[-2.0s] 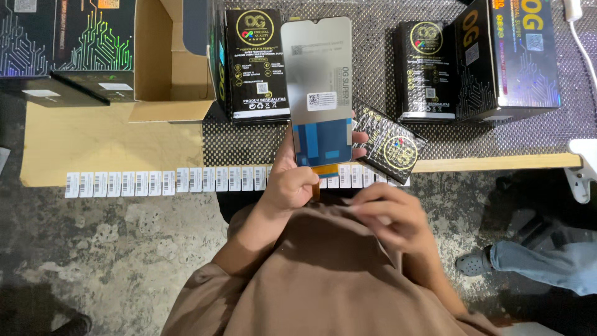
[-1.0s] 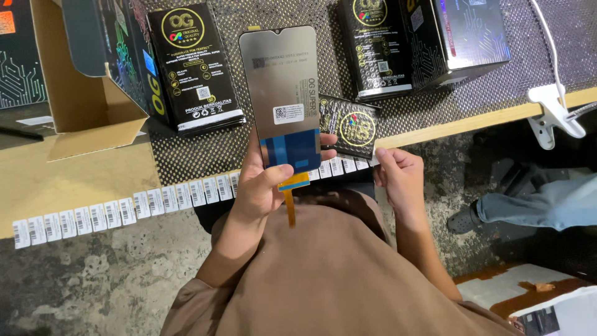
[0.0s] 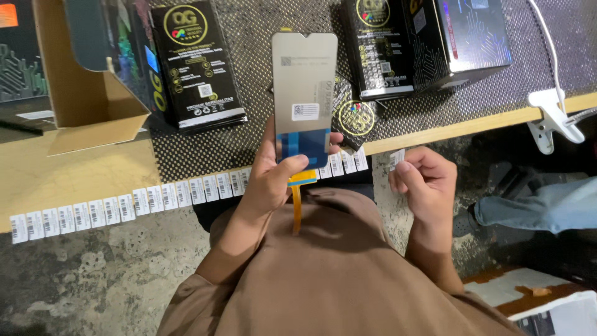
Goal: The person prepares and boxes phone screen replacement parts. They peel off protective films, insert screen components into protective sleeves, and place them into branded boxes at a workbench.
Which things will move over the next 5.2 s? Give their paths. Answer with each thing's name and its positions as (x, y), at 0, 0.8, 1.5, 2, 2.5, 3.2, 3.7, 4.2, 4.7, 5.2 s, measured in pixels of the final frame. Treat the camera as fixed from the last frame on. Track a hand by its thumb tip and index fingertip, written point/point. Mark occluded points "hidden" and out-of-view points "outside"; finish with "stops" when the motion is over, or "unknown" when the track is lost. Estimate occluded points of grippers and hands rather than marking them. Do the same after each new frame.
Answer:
phone screen with orange flex cable: (304, 101) (308, 109) (309, 110) (273, 103) (318, 115) (420, 129) (463, 135) (483, 133) (462, 118) (404, 132)
black OG protective sleeve: (343, 114) (343, 114) (343, 114) (343, 114) (343, 114) (343, 114) (327, 129) (351, 152) (367, 155) (363, 152)
white barcode sticker: (397, 159) (298, 109) (300, 105) (266, 98) (314, 108) hidden hidden hidden hidden hidden
left hand: (307, 156)/(302, 105) (302, 160)/(291, 116) (301, 163)/(297, 119) (282, 158)/(282, 112) (316, 191)/(316, 125) (384, 181)/(397, 108) (339, 170)/(344, 118) (364, 190)/(376, 116) (372, 186)/(376, 108) (372, 179)/(365, 105)
right hand: (396, 163)/(393, 169) (294, 108)/(318, 104) (292, 95)/(361, 73) (334, 216)/(317, 194) (387, 243)/(334, 201) (407, 148)/(419, 125) (453, 151)/(469, 136) (468, 157)/(492, 130) (432, 147)/(460, 120) (387, 161)/(389, 133)

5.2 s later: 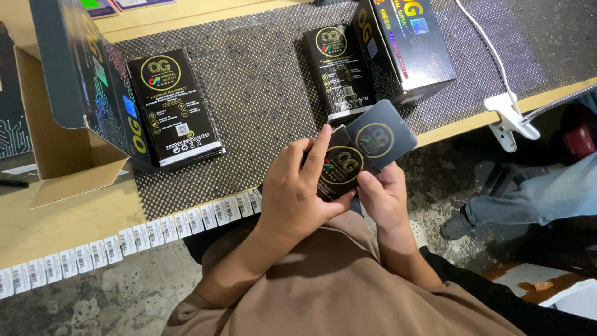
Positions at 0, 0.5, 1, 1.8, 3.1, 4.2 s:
black OG protective sleeve: (326, 170) (311, 148) (336, 81) (337, 76) (334, 69) (334, 69)
black OG protective sleeve: (173, 106) (173, 106) (173, 106) (173, 106) (279, 172) (294, 164)
left hand: (348, 193)/(328, 125) (336, 174)/(268, 106) (333, 183)/(314, 128) (251, 187)/(237, 150) (259, 196)/(238, 155) (294, 187)/(276, 134)
right hand: (362, 174)/(360, 147) (321, 212)/(321, 183) (369, 112)/(358, 107) (353, 117)/(351, 98) (336, 163)/(349, 150) (420, 158)/(413, 163)

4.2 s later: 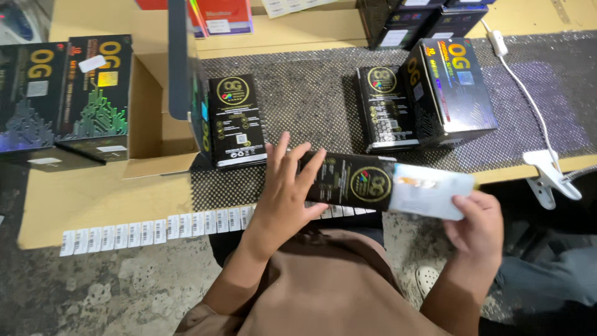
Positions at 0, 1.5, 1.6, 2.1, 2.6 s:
black OG protective sleeve: (338, 180) (311, 148) stops
phone screen with orange flex cable: (424, 191) (351, 167) (330, 150) (302, 126) (306, 132)
left hand: (329, 204)/(323, 152) (329, 213)/(343, 159) (316, 220)/(325, 146) (310, 207)/(295, 125) (308, 174)/(319, 136)
right hand: (455, 198)/(446, 202) (390, 150)/(379, 137) (376, 160)/(370, 139) (322, 204)/(330, 219) (333, 194)/(342, 219)

